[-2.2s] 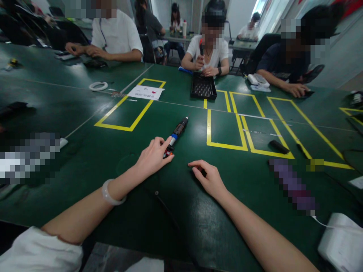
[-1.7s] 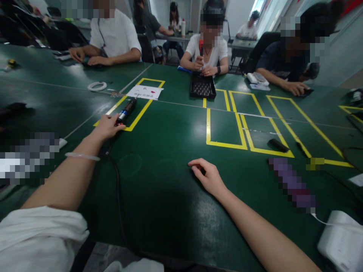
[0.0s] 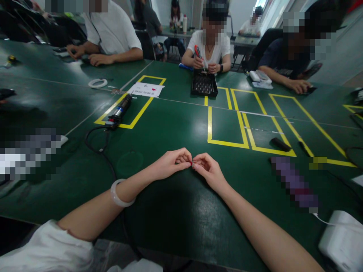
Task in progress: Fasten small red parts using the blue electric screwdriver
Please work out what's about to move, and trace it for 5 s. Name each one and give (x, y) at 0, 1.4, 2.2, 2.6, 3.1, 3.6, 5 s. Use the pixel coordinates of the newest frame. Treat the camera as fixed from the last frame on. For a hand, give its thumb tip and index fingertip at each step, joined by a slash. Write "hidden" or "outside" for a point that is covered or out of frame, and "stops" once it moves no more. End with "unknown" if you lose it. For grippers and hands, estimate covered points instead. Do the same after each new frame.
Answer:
blue and black electric screwdriver: (120, 110) (132, 114) (189, 144) (189, 145) (186, 145) (163, 130) (128, 113)
small red part: (192, 162) (190, 164) (194, 164) (188, 165) (182, 164) (153, 147) (191, 163)
left hand: (193, 166)/(192, 164) (138, 129)/(129, 122) (184, 170)/(183, 149) (186, 171)/(183, 151) (184, 165)/(183, 147) (158, 148)/(155, 132) (195, 160)/(198, 152)
right hand: (194, 165)/(194, 162) (192, 167)/(190, 163) (197, 168)/(196, 166) (191, 169)/(190, 168) (188, 174)/(183, 167) (190, 174)/(185, 167) (195, 165)/(193, 161)

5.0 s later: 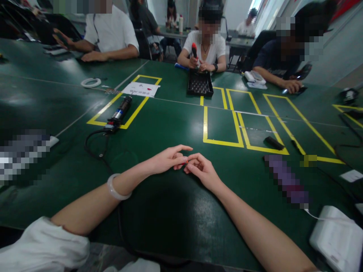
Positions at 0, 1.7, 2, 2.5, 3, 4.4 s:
blue and black electric screwdriver: (120, 113) (132, 120) (165, 136) (184, 146) (185, 145) (124, 112)
left hand: (189, 159)/(193, 151) (137, 138)/(131, 130) (165, 158)/(163, 142) (181, 170)/(182, 150) (184, 168)/(183, 149) (126, 126)/(119, 117)
right hand: (189, 165)/(188, 161) (187, 166)/(185, 163) (188, 167)/(186, 164) (188, 168)/(185, 168) (186, 169)/(182, 166) (188, 169)/(183, 167)

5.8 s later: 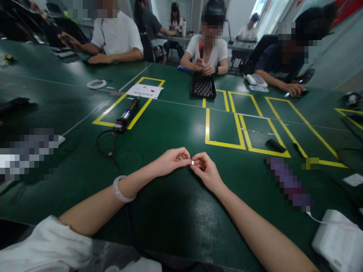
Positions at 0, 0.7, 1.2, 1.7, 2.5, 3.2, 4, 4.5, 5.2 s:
blue and black electric screwdriver: (128, 113) (129, 113) (132, 115) (169, 134) (189, 147) (188, 144) (128, 118) (122, 114) (118, 116)
small red part: (192, 162) (187, 164) (186, 165) (187, 164) (186, 165) (182, 163) (121, 132) (119, 127) (188, 164)
left hand: (192, 162)/(189, 161) (134, 128)/(124, 114) (136, 131)/(128, 121) (167, 153)/(163, 139) (185, 170)/(185, 152) (182, 164)/(182, 147) (128, 132)/(120, 122) (124, 129)/(115, 125) (188, 160)/(193, 157)
right hand: (191, 166)/(194, 162) (189, 168)/(188, 164) (188, 167)/(190, 166) (189, 167)/(190, 167) (189, 168)/(187, 168) (189, 169)/(186, 166) (190, 169)/(186, 169) (189, 170)/(186, 169) (190, 167)/(188, 165)

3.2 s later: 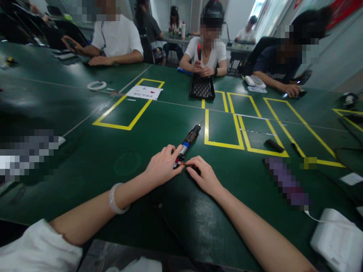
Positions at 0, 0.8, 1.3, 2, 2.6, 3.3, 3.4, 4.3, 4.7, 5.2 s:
blue and black electric screwdriver: (187, 144) (128, 119) (122, 115) (118, 117) (118, 117) (119, 116) (119, 116) (179, 142) (187, 147) (188, 145)
small red part: (181, 163) (121, 133) (119, 128) (187, 163) (188, 165) (185, 165) stops
left hand: (182, 164)/(182, 147) (128, 133)/(120, 123) (124, 130)/(115, 125) (187, 160)/(192, 157) (188, 166)/(187, 164) (125, 132)/(115, 121) (123, 132)/(115, 125) (176, 165)/(177, 147) (183, 170)/(184, 152) (188, 165)/(186, 148)

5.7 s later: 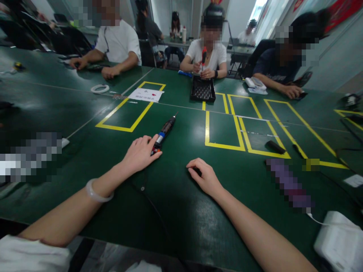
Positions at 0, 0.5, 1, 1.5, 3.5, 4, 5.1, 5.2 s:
blue and black electric screwdriver: (162, 135) (134, 120) (128, 117) (128, 118) hidden (156, 131) (190, 148) (190, 147)
small red part: (155, 151) (163, 154) (173, 158) (185, 162) (186, 166) stops
left hand: (161, 152)/(158, 136) (134, 132)/(128, 121) (129, 127)/(120, 127) (188, 156)/(193, 151) unknown
right hand: (190, 169)/(187, 170) (189, 170)/(187, 172) (189, 170)/(186, 172) (193, 165)/(189, 162) (189, 169)/(188, 166) (189, 168)/(189, 165) (190, 168)/(188, 170) (191, 169)/(187, 170)

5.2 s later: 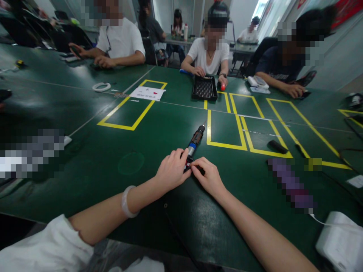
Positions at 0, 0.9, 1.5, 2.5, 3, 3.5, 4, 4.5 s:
blue and black electric screwdriver: (193, 146) (148, 123) (134, 115) (134, 118) (134, 118) (134, 118) (132, 118) (154, 128)
small red part: (188, 165) (141, 138) hidden (191, 163) (192, 163) (190, 164) stops
left hand: (190, 167)/(189, 151) (146, 138)/(141, 126) (133, 128)/(125, 124) (194, 163)/(194, 159) (193, 163)/(191, 162) (186, 156)/(186, 155) (133, 133)/(126, 122) (155, 146)/(150, 131)
right hand: (193, 167)/(189, 169) (193, 169)/(189, 167) (193, 169)/(189, 168) (192, 167)/(193, 162) (193, 167)/(194, 163) (192, 168)/(192, 165) stops

